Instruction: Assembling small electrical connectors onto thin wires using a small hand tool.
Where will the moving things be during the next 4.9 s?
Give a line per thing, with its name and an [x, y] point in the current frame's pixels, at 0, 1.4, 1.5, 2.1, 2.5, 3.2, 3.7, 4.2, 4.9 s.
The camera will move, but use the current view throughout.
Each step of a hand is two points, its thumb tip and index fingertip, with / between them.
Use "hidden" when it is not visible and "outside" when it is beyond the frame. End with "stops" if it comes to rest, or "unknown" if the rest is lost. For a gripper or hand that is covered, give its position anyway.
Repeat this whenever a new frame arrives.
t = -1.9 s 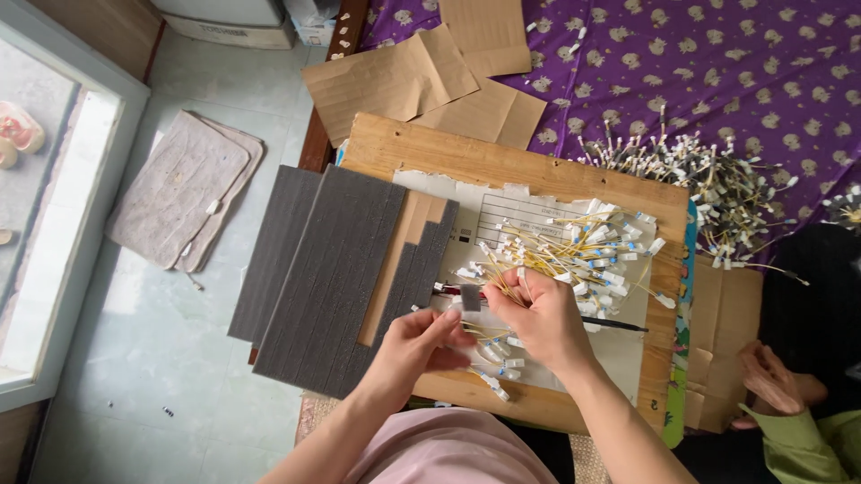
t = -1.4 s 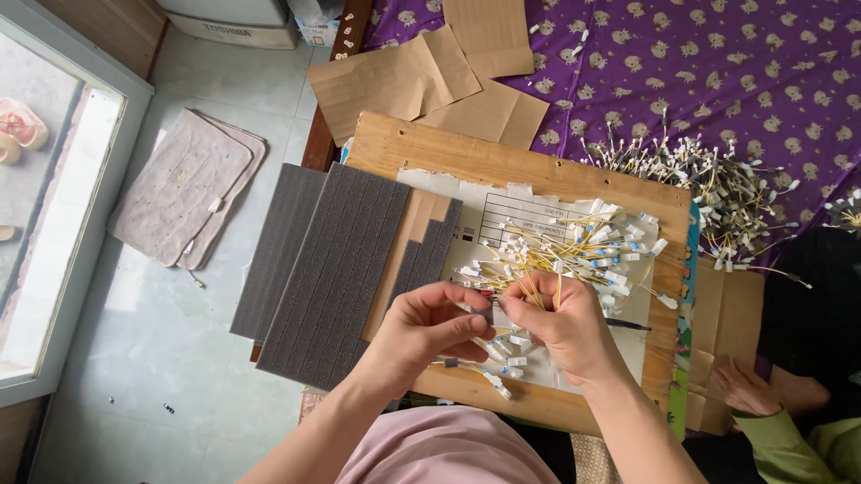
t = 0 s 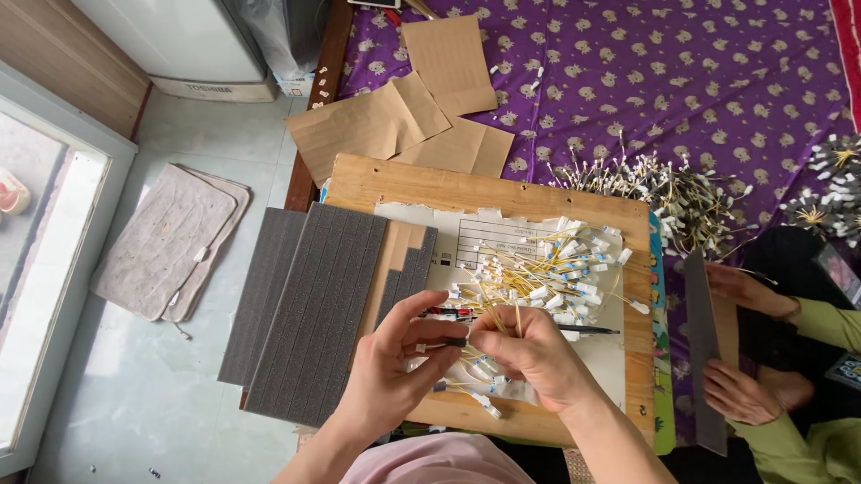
bunch of yellow wires with white connectors: [503, 320] [452, 305] [452, 304] [468, 305] [472, 298] [478, 305] [479, 306] [492, 299] [496, 316]
small gray foam strip: hidden hidden hidden hidden [390, 304] [445, 322] [448, 318] [448, 300] [455, 321]
left hand: [453, 354]/[445, 303] [385, 301]/[387, 284] [391, 302]/[392, 270] [393, 306]/[377, 289] [388, 316]/[385, 290] [439, 331]/[432, 332] [448, 319]/[429, 325] [413, 306]/[445, 321] [424, 299]/[443, 300]
right hand: [473, 339]/[478, 345] [439, 316]/[441, 314] [438, 317]/[439, 312] [451, 326]/[465, 329] [457, 318]/[471, 317] [461, 319]/[460, 317] [463, 319]/[464, 319] [466, 312]/[470, 317] [470, 327]/[477, 338]

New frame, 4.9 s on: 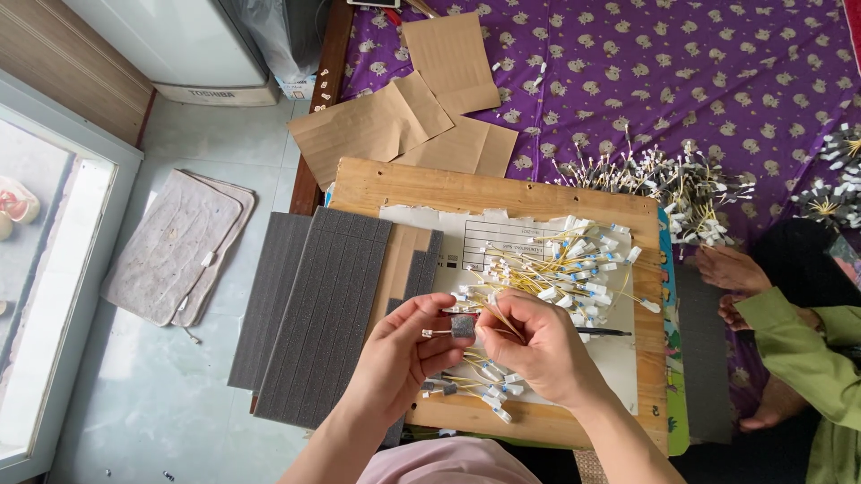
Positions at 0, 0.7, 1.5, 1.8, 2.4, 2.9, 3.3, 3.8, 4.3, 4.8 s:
bunch of yellow wires with white connectors: [504, 320] [507, 307] [470, 316] [471, 312] [483, 310] [487, 312] [489, 313] [496, 308] [512, 312] [512, 325]
small gray foam strip: hidden hidden hidden [390, 319] [445, 328] [453, 325] [456, 323] [459, 318] [465, 328] [462, 330]
left hand: [431, 304]/[450, 304] [460, 358]/[449, 360] [388, 332]/[386, 309] [400, 331]/[383, 314] [440, 340]/[432, 339] [450, 338]/[442, 339] [452, 335]/[445, 335] [451, 329]/[460, 355] [468, 342]/[461, 314] [446, 331]/[446, 291]
right hand: [478, 332]/[486, 343] [502, 305]/[485, 320] [461, 323]/[458, 315] [459, 317]/[450, 311] [466, 320]/[457, 318] [468, 321]/[457, 316] [470, 321]/[458, 316] [475, 317]/[477, 327] [482, 327]/[486, 338] [482, 338]/[481, 342]

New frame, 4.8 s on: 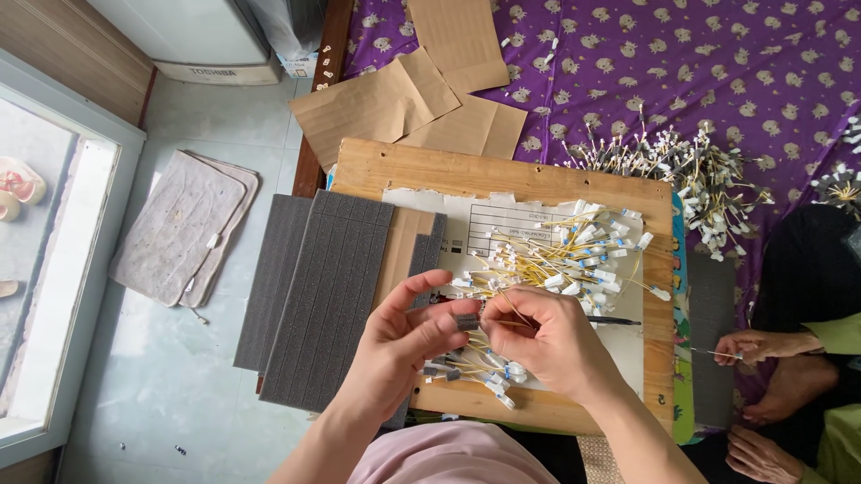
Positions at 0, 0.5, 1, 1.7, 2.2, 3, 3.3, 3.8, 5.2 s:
bunch of yellow wires with white connectors: [518, 316] [509, 294] [469, 299] [472, 301] [472, 304] [482, 306] [496, 317] [485, 319] [502, 326]
small gray foam strip: [440, 225] [440, 225] [440, 225] [434, 212] [452, 319] [460, 309] [462, 299] [467, 316] [485, 328]
left hand: [450, 322]/[450, 280] [465, 346]/[459, 349] [402, 272]/[406, 272] [423, 213]/[425, 207] [449, 332]/[443, 328] [444, 316]/[445, 334] [410, 290]/[465, 297] [453, 316]/[460, 298] [488, 348]/[478, 292]
right hand: [487, 330]/[485, 334] [495, 302]/[485, 281] [459, 303]/[446, 294] [468, 312]/[455, 273] [469, 311]/[458, 300] [475, 309]/[478, 310] [485, 325]/[481, 328] [491, 328]/[487, 327] [502, 325]/[506, 341]

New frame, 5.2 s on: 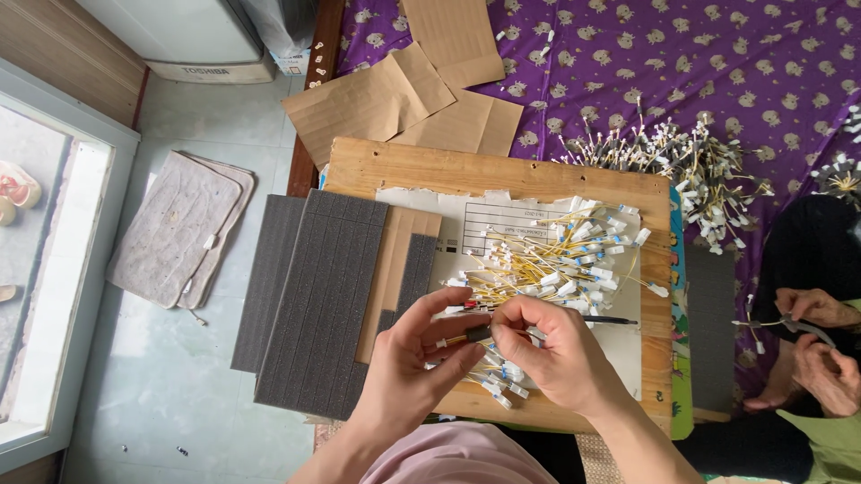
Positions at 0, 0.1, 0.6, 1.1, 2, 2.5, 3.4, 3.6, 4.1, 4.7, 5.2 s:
bunch of yellow wires with white connectors: hidden hidden hidden [582, 182] [444, 299] [477, 294] [490, 298] [498, 297] [495, 303] [488, 313] [468, 296]
small gray foam strip: hidden hidden hidden hidden [372, 281] [446, 320] [450, 301] [461, 331] [449, 309] [446, 333] hidden
left hand: [480, 354]/[470, 297] [486, 352]/[476, 304] [437, 341]/[441, 342] [424, 278]/[404, 252] [365, 292]/[368, 278] [445, 331]/[439, 330] [403, 302]/[443, 311] [444, 331]/[454, 322] [396, 294]/[430, 281] [451, 341]/[443, 313] [404, 311]/[407, 304]
right hand: [495, 329]/[499, 346] [493, 328]/[501, 346] [573, 228]/[563, 223] [593, 193]/[582, 198] [442, 309]/[435, 305] [461, 312]/[459, 310] [467, 323]/[468, 328] [472, 326]/[472, 328] [466, 326]/[470, 333] [458, 325]/[469, 340] [454, 303]/[445, 296]

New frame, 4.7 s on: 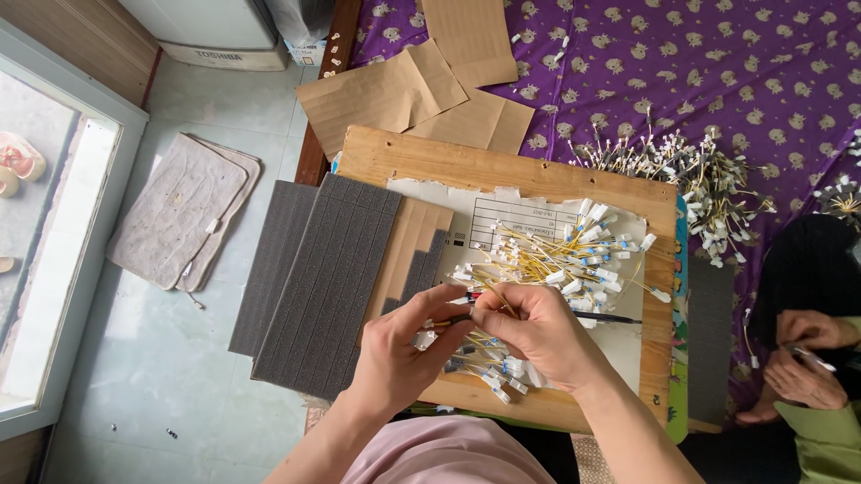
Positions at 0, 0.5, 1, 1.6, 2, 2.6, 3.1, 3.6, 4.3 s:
bunch of yellow wires with white connectors: [502, 301] [483, 284] [468, 292] [473, 294] [478, 296] [485, 308] [490, 309] [482, 319] [460, 335]
small gray foam strip: hidden hidden hidden [451, 313] [459, 301] [465, 290] [464, 306] [465, 315] hidden
left hand: [466, 324]/[461, 296] [415, 297]/[417, 291] [417, 271]/[422, 264] [445, 326]/[442, 319] [458, 311]/[453, 311] [420, 289]/[471, 299] [452, 307]/[450, 272] [456, 311]/[450, 263] [468, 332]/[466, 319]
right hand: [471, 311]/[481, 327] [469, 289]/[460, 283] [465, 297]/[463, 290] [473, 304]/[462, 292] [474, 303]/[463, 294] [484, 315]/[484, 322] [489, 315]/[484, 320] [483, 334]/[484, 344] [542, 266]/[537, 277]

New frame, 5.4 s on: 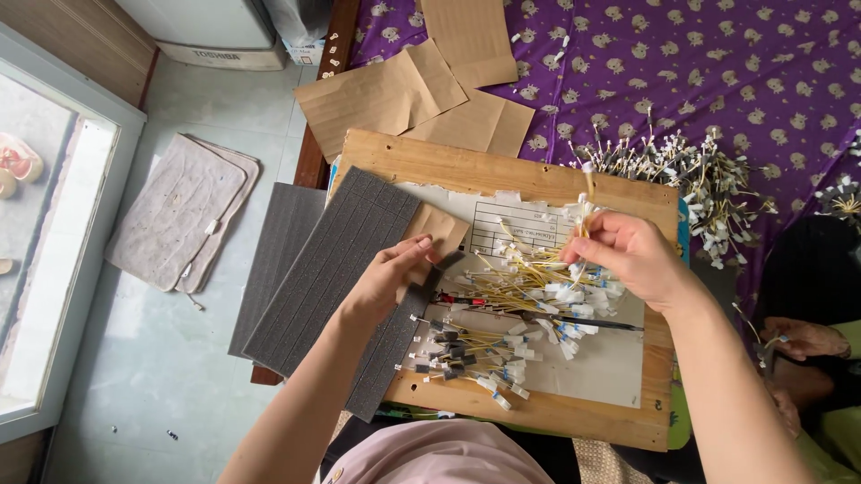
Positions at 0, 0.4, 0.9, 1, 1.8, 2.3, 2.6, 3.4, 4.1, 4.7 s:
bunch of yellow wires with white connectors: [585, 229] [602, 231] [591, 239] [584, 244] [509, 287] [498, 298] [491, 292] [496, 296] [502, 298] [530, 306]
small gray foam strip: hidden [429, 238] [457, 150] [465, 153] [405, 232] [385, 281] [391, 287] [458, 321] [460, 312] [471, 306]
left hand: [432, 240]/[447, 256] [397, 241]/[412, 247] [488, 225]/[455, 166] [486, 221]/[460, 166] [433, 288]/[397, 242] [390, 301]/[374, 288] [392, 302]/[376, 290] [458, 328]/[453, 329] [464, 306]/[456, 317] [422, 300]/[476, 323]
right hand: [571, 243]/[567, 245] [585, 232]/[579, 247] [582, 226]/[569, 217] [578, 232]/[564, 225] [487, 290]/[466, 288] [470, 296]/[461, 295] [462, 295]/[461, 295] [475, 309]/[467, 302] [477, 316]/[461, 301] [493, 317]/[496, 330]

